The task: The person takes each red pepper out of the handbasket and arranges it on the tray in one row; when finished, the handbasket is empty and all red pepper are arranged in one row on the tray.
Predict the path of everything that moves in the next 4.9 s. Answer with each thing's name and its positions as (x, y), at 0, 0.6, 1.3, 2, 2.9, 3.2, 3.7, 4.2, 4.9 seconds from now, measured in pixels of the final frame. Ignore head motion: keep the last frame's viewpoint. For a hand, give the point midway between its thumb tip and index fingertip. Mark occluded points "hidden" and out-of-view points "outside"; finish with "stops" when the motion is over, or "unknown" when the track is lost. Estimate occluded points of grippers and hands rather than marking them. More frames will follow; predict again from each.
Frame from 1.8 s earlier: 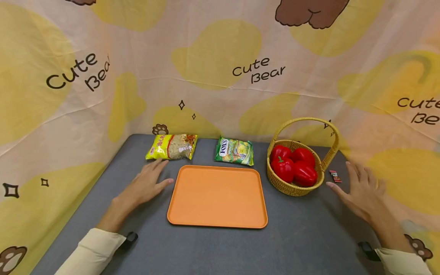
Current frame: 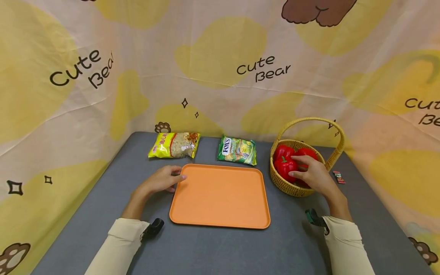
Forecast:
red bell pepper: (286, 168) (286, 168) (288, 167) (290, 165) (266, 165) (250, 170) (230, 168) (213, 170) (197, 170)
right hand: (288, 166) (288, 167) (290, 165) (290, 162) (264, 164) (249, 169) (227, 167) (209, 168) (192, 168)

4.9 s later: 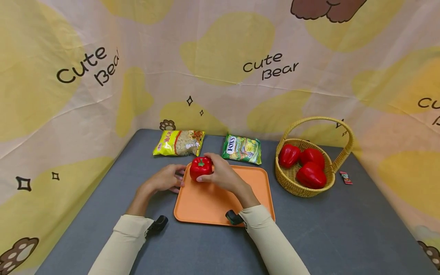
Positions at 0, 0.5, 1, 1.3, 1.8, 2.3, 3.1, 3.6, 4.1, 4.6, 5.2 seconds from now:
right hand: (197, 167) (195, 167) (195, 167) (196, 167) (211, 167) (242, 167) (289, 160) (303, 161) (304, 165) stops

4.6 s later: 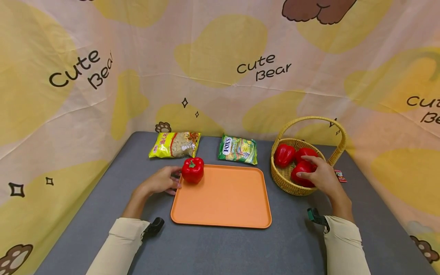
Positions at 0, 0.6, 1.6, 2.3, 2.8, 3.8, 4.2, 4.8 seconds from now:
red bell pepper: (304, 174) (303, 174) (300, 162) (285, 161) (264, 165) (224, 170) (216, 170) (215, 171)
right hand: (297, 166) (297, 167) (300, 158) (286, 159) (266, 163) (224, 168) (217, 168) (215, 168)

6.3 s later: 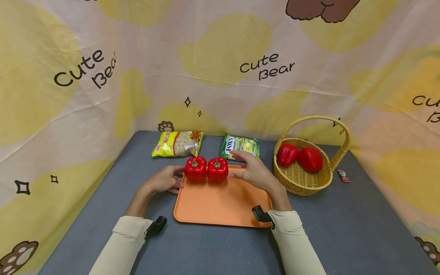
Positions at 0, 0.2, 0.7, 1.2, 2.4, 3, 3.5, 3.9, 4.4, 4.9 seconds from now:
red bell pepper: (287, 154) (287, 154) (287, 154) (287, 154) (287, 159) (287, 161) (287, 163) (292, 163) (297, 160) (282, 159)
right hand: (227, 163) (233, 161) (270, 157) (291, 145) (289, 153) (288, 156) (288, 156) (292, 156) (298, 157) (283, 158)

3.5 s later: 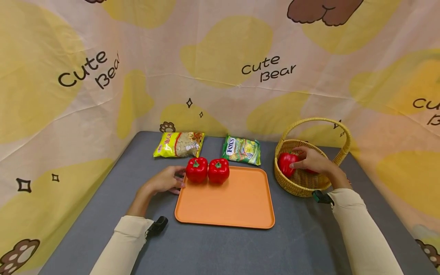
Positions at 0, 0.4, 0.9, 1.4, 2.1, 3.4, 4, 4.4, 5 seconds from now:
red bell pepper: (288, 164) (293, 164) (299, 161) (283, 160) (256, 169) (241, 172) stops
right hand: (289, 158) (293, 157) (298, 158) (284, 159) (255, 168) (240, 172) stops

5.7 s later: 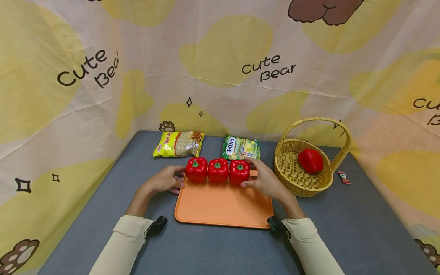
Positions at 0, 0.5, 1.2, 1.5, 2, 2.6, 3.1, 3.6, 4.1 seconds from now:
right hand: (240, 171) (252, 166) (289, 158) (298, 148) (298, 145) (298, 148) (299, 152) (299, 154) (302, 157)

